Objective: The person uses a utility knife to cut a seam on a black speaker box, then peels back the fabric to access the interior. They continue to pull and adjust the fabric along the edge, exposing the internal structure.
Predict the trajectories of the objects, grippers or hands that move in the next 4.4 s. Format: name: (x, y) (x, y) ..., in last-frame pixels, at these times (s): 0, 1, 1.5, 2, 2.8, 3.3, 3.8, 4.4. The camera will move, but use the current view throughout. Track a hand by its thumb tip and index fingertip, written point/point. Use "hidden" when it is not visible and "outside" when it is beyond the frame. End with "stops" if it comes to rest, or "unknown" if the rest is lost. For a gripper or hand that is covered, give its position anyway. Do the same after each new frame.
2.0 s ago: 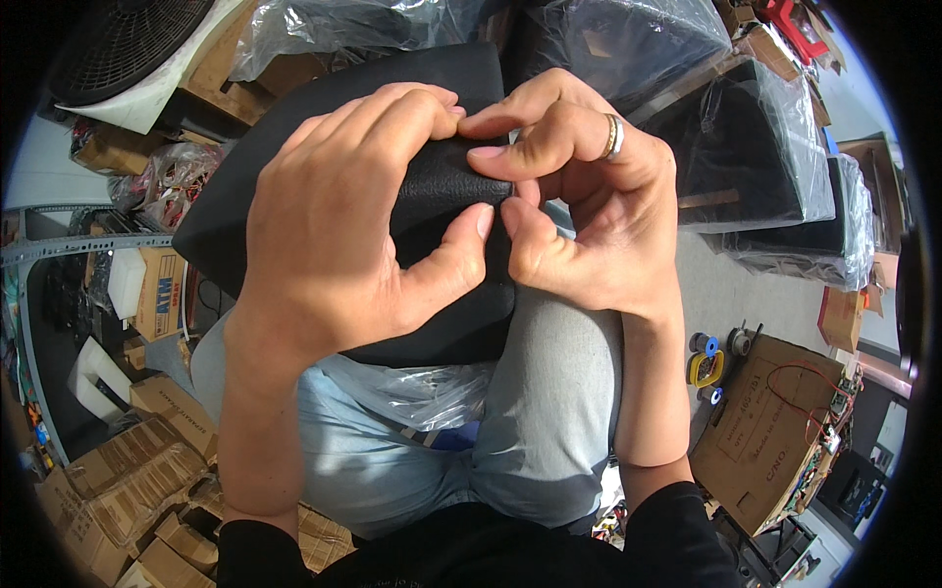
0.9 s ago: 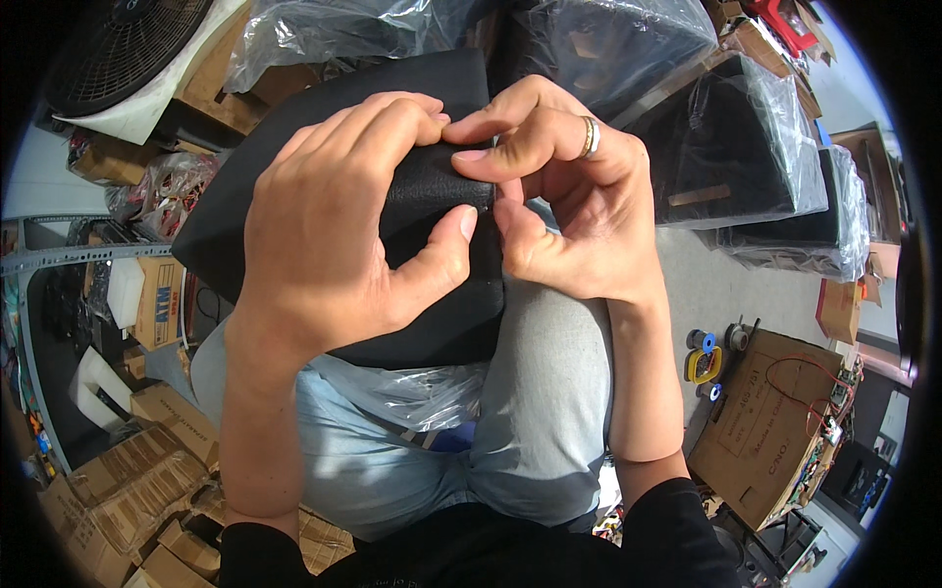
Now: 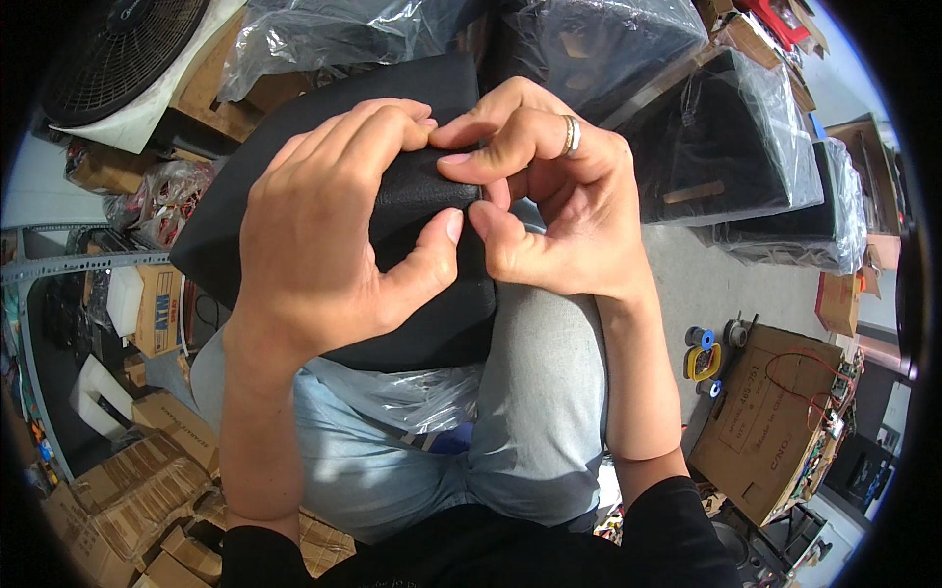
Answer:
left hand: (422, 219)/(418, 137) (419, 219)/(419, 135) (419, 218)/(419, 137) (419, 218)/(422, 133) (413, 233)/(473, 103) (420, 228)/(473, 98) (441, 226)/(478, 99) (421, 264)/(485, 131)
right hand: (474, 210)/(466, 182) (485, 206)/(457, 182) (471, 202)/(455, 178) (470, 207)/(460, 180) (479, 217)/(436, 182) (479, 221)/(451, 173) (503, 209)/(468, 177) (501, 233)/(456, 197)

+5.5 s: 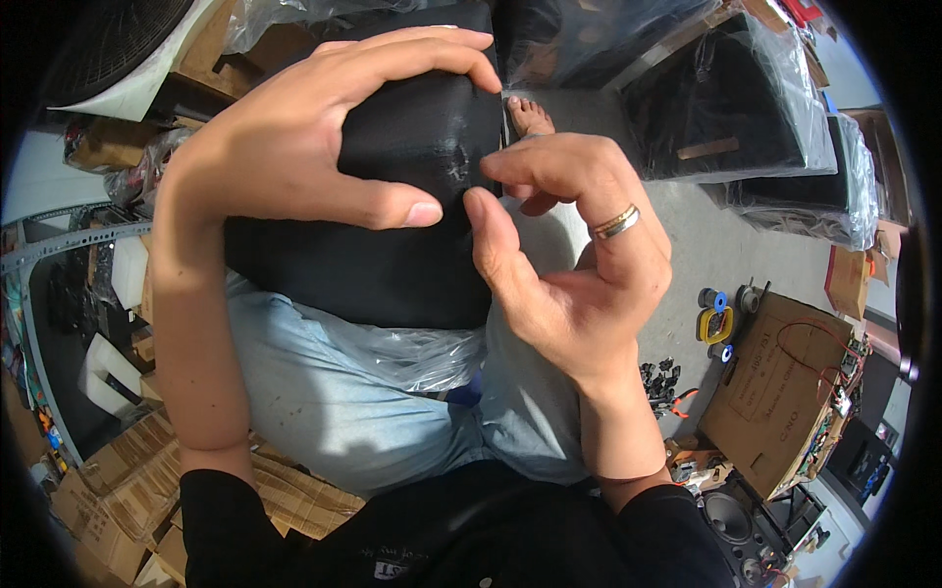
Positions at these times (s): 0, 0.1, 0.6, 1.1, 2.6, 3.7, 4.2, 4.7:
black fabric-covered speaker box: (375, 169) (372, 171) (373, 170) (376, 168) (411, 154) (383, 163) stops
left hand: (394, 209)/(480, 85) (395, 200)/(484, 84) (411, 188)/(500, 82) (410, 195)/(496, 79) (399, 209)/(475, 91) (397, 194)/(475, 106) stops
right hand: (483, 195)/(507, 172) (474, 189)/(503, 168) (476, 172)/(509, 168) (481, 169)/(499, 166) (583, 254)/(580, 247) (472, 185)/(502, 178) (474, 190)/(518, 197) (470, 187)/(515, 194)

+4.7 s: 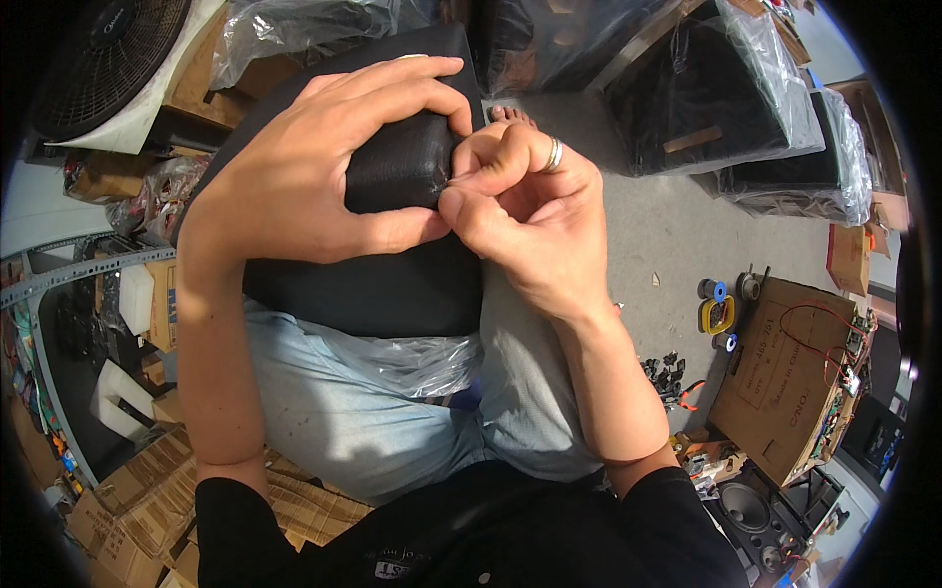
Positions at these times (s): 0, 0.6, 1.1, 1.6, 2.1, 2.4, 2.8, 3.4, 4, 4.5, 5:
left hand: (385, 216)/(448, 124) (392, 218)/(450, 127) (388, 208)/(452, 127) (391, 217)/(453, 128) (402, 222)/(453, 126) (391, 236)/(435, 142) (383, 233)/(433, 143) (382, 238)/(433, 140) (385, 240)/(430, 142) stops
right hand: (443, 203)/(484, 206) (464, 209)/(466, 192) (452, 199)/(471, 212) (451, 210)/(472, 217) (489, 182)/(491, 183) (432, 223)/(447, 184) (423, 222)/(442, 185) (437, 220)/(446, 187) stops

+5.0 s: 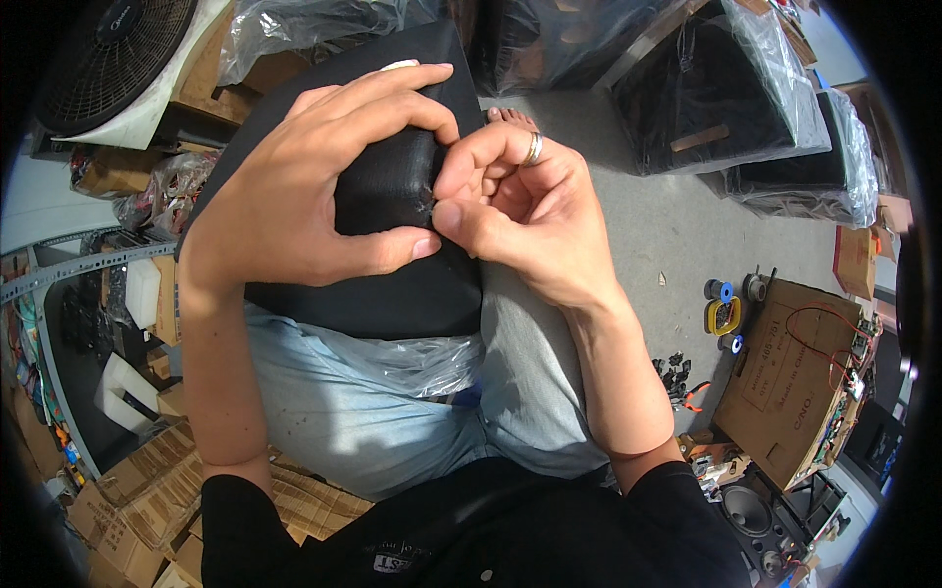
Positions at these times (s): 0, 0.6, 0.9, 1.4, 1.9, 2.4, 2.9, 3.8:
left hand: (387, 240)/(434, 137) (388, 244)/(428, 140) (389, 245)/(430, 139) (393, 250)/(429, 142) (404, 227)/(419, 155) (412, 229)/(416, 166) (424, 221)/(425, 155) (428, 232)/(420, 165)
right hand: (440, 221)/(444, 185) (435, 221)/(437, 189) (435, 220)/(438, 186) (450, 214)/(443, 196) (639, 226)/(632, 253) (509, 173)/(495, 147) (422, 222)/(438, 196) (447, 204)/(442, 196)

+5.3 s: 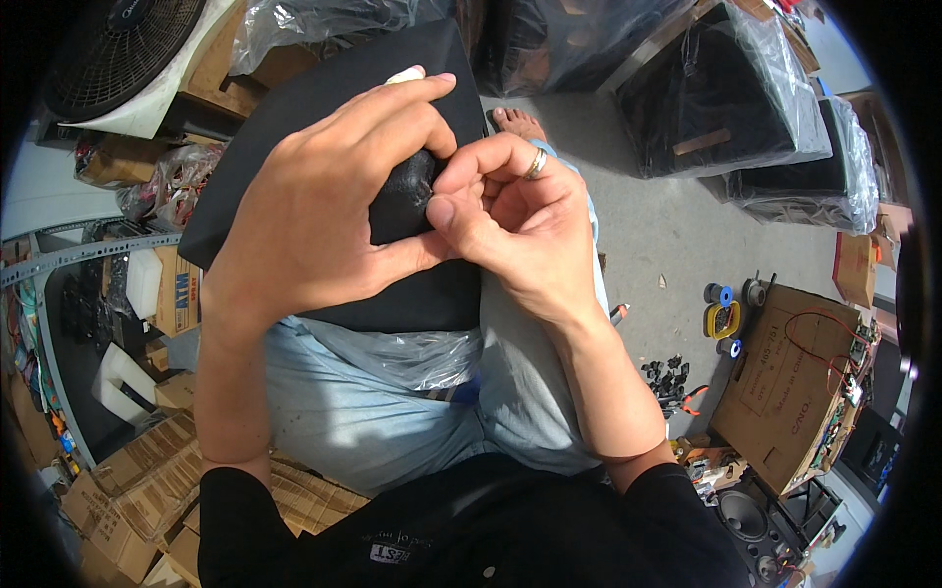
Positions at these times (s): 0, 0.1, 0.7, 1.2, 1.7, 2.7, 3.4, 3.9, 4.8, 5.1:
right hand: (427, 207)/(438, 185) (426, 206)/(438, 185) (436, 205)/(444, 186) (432, 211)/(443, 186) (439, 212)/(452, 199) (432, 211)/(458, 211) (458, 198)/(462, 188) (452, 203)/(459, 185) (447, 199)/(452, 184) (443, 195)/(448, 184)

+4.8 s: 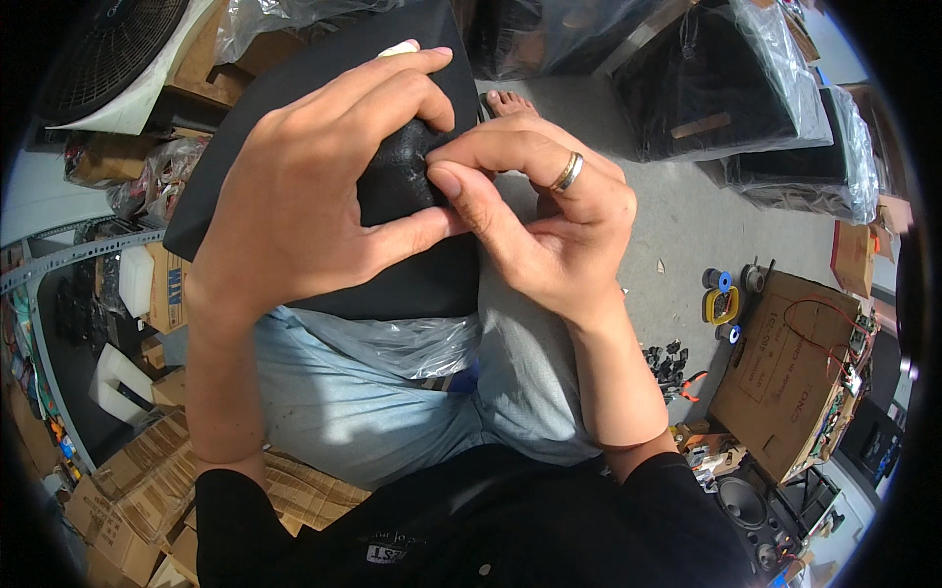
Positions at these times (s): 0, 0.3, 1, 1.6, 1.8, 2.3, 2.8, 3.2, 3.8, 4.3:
black fabric-covered speaker box: (359, 163) (356, 163) (336, 184) (288, 237) (296, 225) (286, 223) (245, 240) (253, 236) stops
left hand: (418, 194)/(429, 127) (415, 190)/(425, 126) (390, 197)/(372, 114) (334, 222)/(285, 147) (348, 199)/(301, 143) (308, 234)/(273, 164) (269, 249)/(228, 186) (283, 252)/(239, 180) (286, 249)/(245, 177) (293, 252)/(244, 184)
right hand: (445, 177)/(450, 160) (441, 172)/(446, 160) (406, 183)/(402, 166) (337, 203)/(331, 165) (346, 207)/(344, 171) (332, 233)/(308, 196) (312, 261)/(274, 218) (327, 260)/(288, 214) stops

